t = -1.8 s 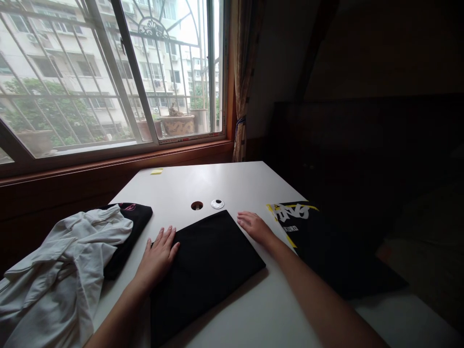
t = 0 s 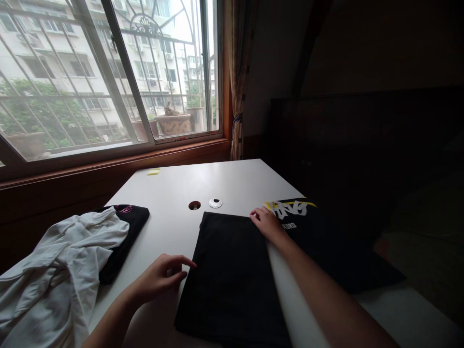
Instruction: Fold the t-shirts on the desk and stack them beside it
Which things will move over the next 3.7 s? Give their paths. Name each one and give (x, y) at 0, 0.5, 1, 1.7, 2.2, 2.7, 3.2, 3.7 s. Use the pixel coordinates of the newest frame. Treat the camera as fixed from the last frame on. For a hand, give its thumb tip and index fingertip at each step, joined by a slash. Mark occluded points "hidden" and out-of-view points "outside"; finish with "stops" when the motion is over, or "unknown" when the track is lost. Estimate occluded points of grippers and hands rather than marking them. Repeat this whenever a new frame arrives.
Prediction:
folded plain black t-shirt: (231, 276) (219, 281) (215, 280) (206, 272) (206, 272) (228, 275) (240, 284) (305, 273)
left hand: (187, 270)/(194, 266) (192, 260)/(202, 247) (184, 255)/(185, 236) (172, 246)/(170, 230) (173, 244)/(166, 226) (192, 256)/(192, 232) (208, 259)/(206, 238) (260, 240)/(260, 223)
right hand: (252, 216)/(251, 218) (236, 227)/(230, 220) (220, 241)/(216, 225) (230, 225)/(227, 219) (222, 235)/(224, 221) (242, 241)/(237, 228) (267, 278)/(255, 251) (329, 244)/(314, 224)

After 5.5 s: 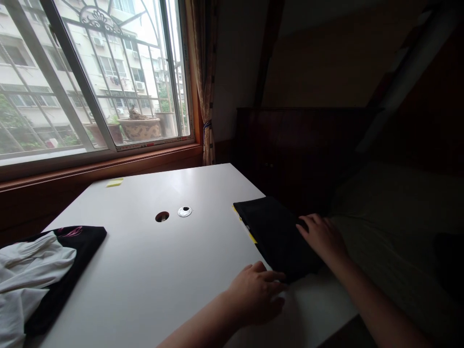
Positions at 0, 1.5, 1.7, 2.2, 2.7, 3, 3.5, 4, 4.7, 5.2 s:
left hand: (283, 304)/(290, 290) (190, 279)/(199, 260) (190, 280)/(200, 261) (190, 280)/(200, 261) (190, 280)/(200, 261) (191, 280)/(201, 261) (191, 281)/(200, 261) (190, 281)/(200, 262) (187, 283)/(196, 263) (146, 255)/(152, 239)

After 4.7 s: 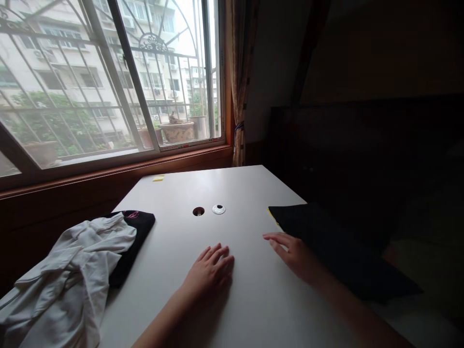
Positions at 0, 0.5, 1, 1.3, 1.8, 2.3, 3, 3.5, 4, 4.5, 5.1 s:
white t-shirt: (69, 282) (69, 282) (68, 272) (68, 267) (71, 273) (109, 279) (158, 287) (192, 281) (198, 277) (210, 266) (215, 273)
left hand: (225, 276)/(233, 259) (191, 243)/(195, 229) unknown
right hand: (271, 241)/(262, 238) (256, 251)/(249, 243) (256, 250)/(249, 245) (256, 252)/(248, 246) (256, 253)/(248, 247) (250, 273)/(240, 245) (241, 314)/(235, 301) (278, 235)/(276, 236) (259, 257)/(245, 235) (306, 224)/(310, 214) (310, 227)/(313, 214)

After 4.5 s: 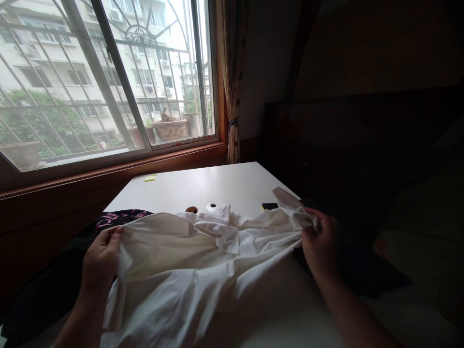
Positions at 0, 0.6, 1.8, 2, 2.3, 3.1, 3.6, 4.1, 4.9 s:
white t-shirt: (199, 271) (204, 279) (201, 281) (200, 283) (197, 285) (195, 280) (191, 281) (194, 278) (196, 279)
left hand: (124, 230)/(124, 229) (119, 234)/(121, 230) (205, 266)/(213, 252) (203, 265)/(213, 252) (204, 264)/(213, 252) (195, 253)/(202, 248) (183, 241)/(185, 249) (182, 236)/(181, 245) (179, 239)/(183, 236)
right hand: (301, 221)/(304, 211) (305, 224)/(307, 210) (281, 227)/(281, 217) (277, 231)/(277, 219) (276, 230)/(276, 219) (278, 226)/(276, 219) (273, 228)/(271, 222) (268, 232)/(265, 226) (265, 236)/(265, 228)

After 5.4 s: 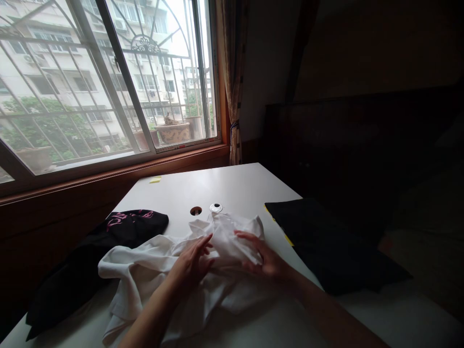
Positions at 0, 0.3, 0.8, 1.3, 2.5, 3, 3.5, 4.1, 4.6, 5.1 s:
white t-shirt: (192, 276) (189, 274) (181, 275) (174, 275) (218, 259) (224, 250) (229, 242) (222, 251) (225, 246) (222, 239)
left hand: (209, 260)/(212, 236) (213, 263)/(220, 261) unknown
right hand: (248, 265)/(240, 239) (250, 289)/(232, 271) (254, 241)/(251, 236) (243, 261)/(240, 260) (296, 215)/(292, 215) unknown

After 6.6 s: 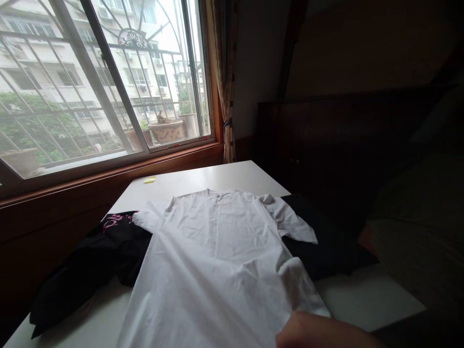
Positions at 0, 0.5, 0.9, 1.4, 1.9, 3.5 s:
black t-shirt with pink print: (98, 259) (98, 259) (98, 259) (93, 246) (94, 240) (102, 237)
right hand: outside (266, 306)/(259, 294) (292, 327)/(288, 330) (253, 274)/(245, 265) (242, 286)/(231, 264) (276, 209)/(274, 205)

